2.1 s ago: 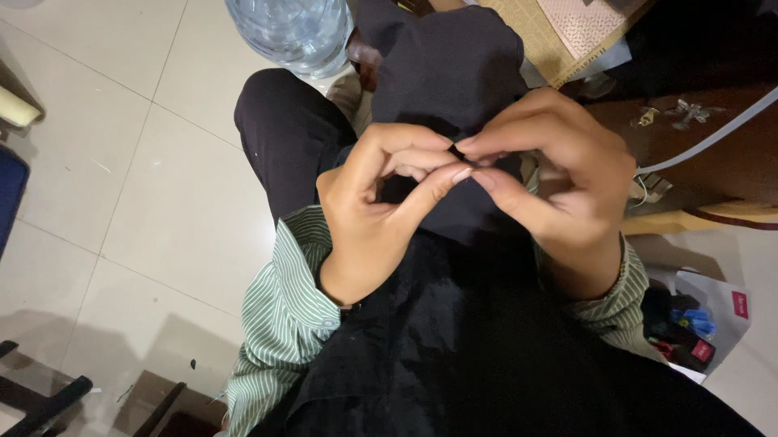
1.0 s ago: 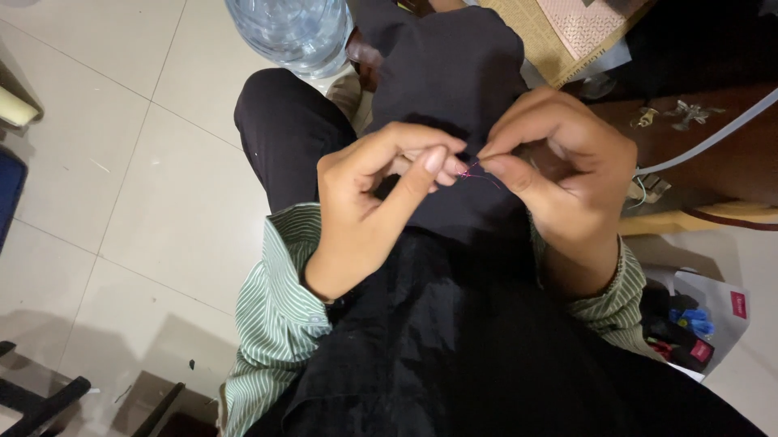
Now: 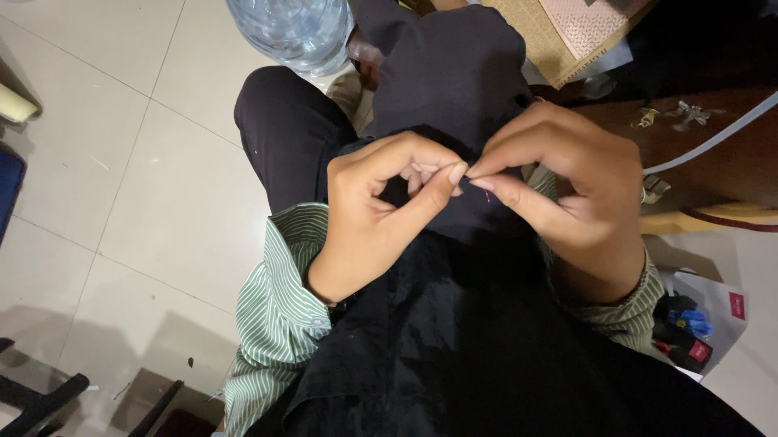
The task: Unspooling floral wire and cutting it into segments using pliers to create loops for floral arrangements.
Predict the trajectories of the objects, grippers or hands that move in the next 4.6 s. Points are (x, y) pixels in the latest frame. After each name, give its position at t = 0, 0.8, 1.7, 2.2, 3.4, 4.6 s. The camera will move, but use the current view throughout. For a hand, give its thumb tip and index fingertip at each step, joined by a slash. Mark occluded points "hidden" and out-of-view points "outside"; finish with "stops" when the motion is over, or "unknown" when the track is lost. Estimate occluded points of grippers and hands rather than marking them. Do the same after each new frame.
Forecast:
small piece of thin magenta floral wire: (469, 176) (464, 171) (466, 147) stops
left hand: (462, 168)/(461, 178) (456, 162)/(457, 176) (458, 155)/(464, 160) (450, 150)/(463, 153) (451, 148)/(454, 151) (461, 145)/(454, 159)
right hand: (471, 172)/(473, 170) (468, 165)/(474, 167) (472, 144)/(482, 143) (474, 142)/(483, 141) (468, 133)/(465, 131) (467, 134)/(469, 140)

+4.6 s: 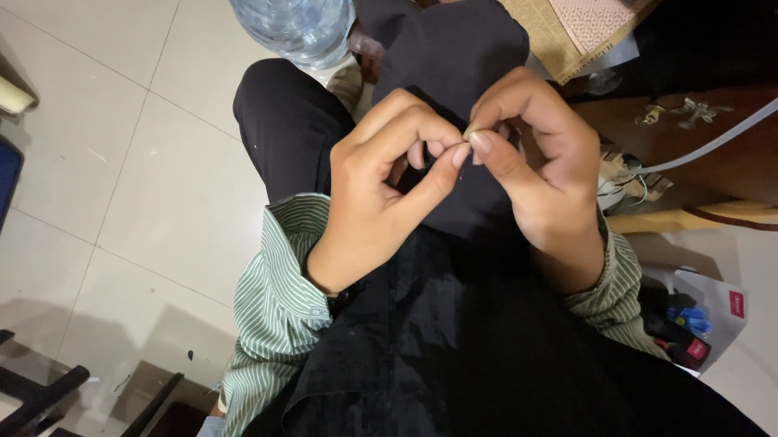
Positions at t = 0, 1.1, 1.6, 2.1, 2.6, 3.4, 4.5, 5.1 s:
small piece of thin magenta floral wire: (468, 143) (468, 137) (457, 133) (455, 135) (466, 139) (461, 167) (460, 157) (458, 157)
left hand: (467, 142)/(459, 156) (452, 140)/(454, 131) (449, 141)/(449, 129) (447, 144)/(449, 131) (456, 146)/(460, 131) (455, 166)/(452, 169) (454, 157)/(447, 163) (452, 154)/(449, 161)
right hand: (473, 131)/(475, 137) (461, 147)/(482, 123) (463, 128)/(475, 123) (457, 138)/(472, 135) (461, 125)/(475, 126) (483, 142)/(473, 168) (460, 149)/(475, 135) (465, 132)/(483, 151)

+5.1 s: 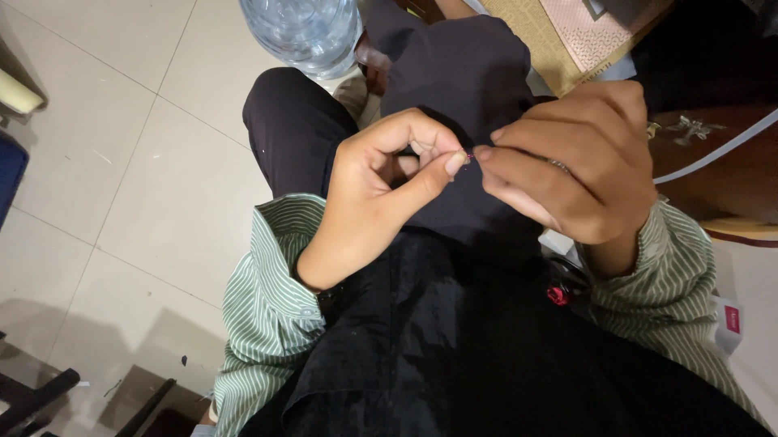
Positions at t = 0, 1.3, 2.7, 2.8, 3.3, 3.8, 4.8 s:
small piece of thin magenta floral wire: (468, 159) (466, 152) (467, 163) (467, 162) (474, 167) (473, 189) (471, 200)
left hand: (462, 156)/(459, 162) (456, 150)/(455, 160) (460, 161)/(457, 168) (460, 159)/(458, 166) (465, 174)/(458, 167) (462, 182)/(469, 182) (445, 233)/(449, 204)
right hand: (475, 136)/(492, 154) (467, 128)/(483, 148) (468, 158)/(478, 152) (464, 156)/(479, 151) (479, 157)/(486, 160) (477, 204)/(491, 175) (480, 188)/(483, 186)

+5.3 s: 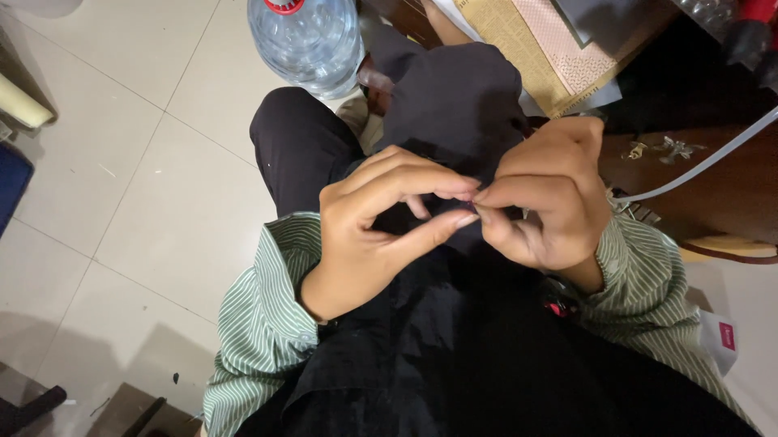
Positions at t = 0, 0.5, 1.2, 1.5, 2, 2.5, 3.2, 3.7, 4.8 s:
small piece of thin magenta floral wire: (472, 204) (475, 206) (473, 206) (479, 202) (473, 187) (466, 180) (469, 181) (473, 191) (468, 212)
left hand: (474, 214)/(469, 189) (473, 212)/(475, 185) (473, 212)/(469, 196) (475, 215)/(471, 195) (468, 182)/(464, 186) (461, 172)/(458, 181) (467, 176)/(460, 182) (469, 177)/(462, 187) (467, 204)/(462, 206)
right hand: (482, 211)/(487, 191) (484, 211)/(491, 191) (482, 210)/(491, 192) (490, 202)/(497, 191) (478, 188)/(486, 177) (472, 175)/(479, 175) (469, 176)/(478, 173) (470, 184)/(481, 181) (476, 204)/(480, 205)

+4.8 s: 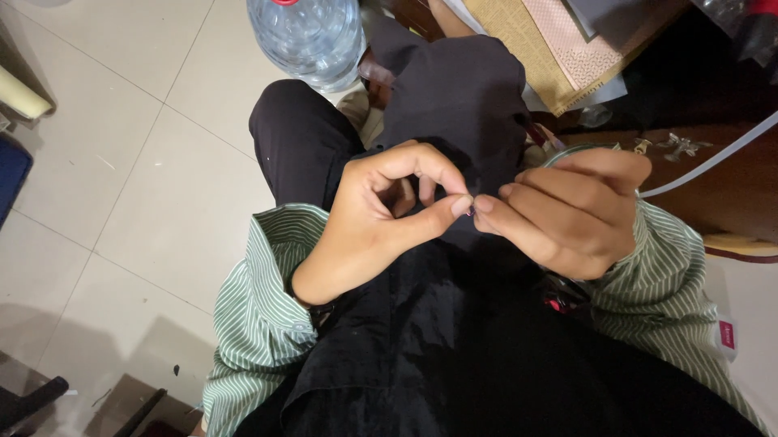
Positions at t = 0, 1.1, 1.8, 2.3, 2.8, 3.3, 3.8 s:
small piece of thin magenta floral wire: (470, 210) (478, 202) (480, 210) (487, 212) (473, 210) (482, 209) (479, 185)
left hand: (470, 201)/(465, 203) (479, 193)/(465, 198) (478, 206)/(471, 218) (466, 210)/(476, 208) (448, 188)/(453, 201) (471, 210)/(470, 209) (471, 182)/(462, 191)
right hand: (479, 202)/(483, 202) (477, 189)/(491, 197) (481, 215)/(486, 206) (475, 209)/(488, 207) (494, 197)/(498, 222) (481, 218)/(496, 202) (471, 179)/(491, 178)

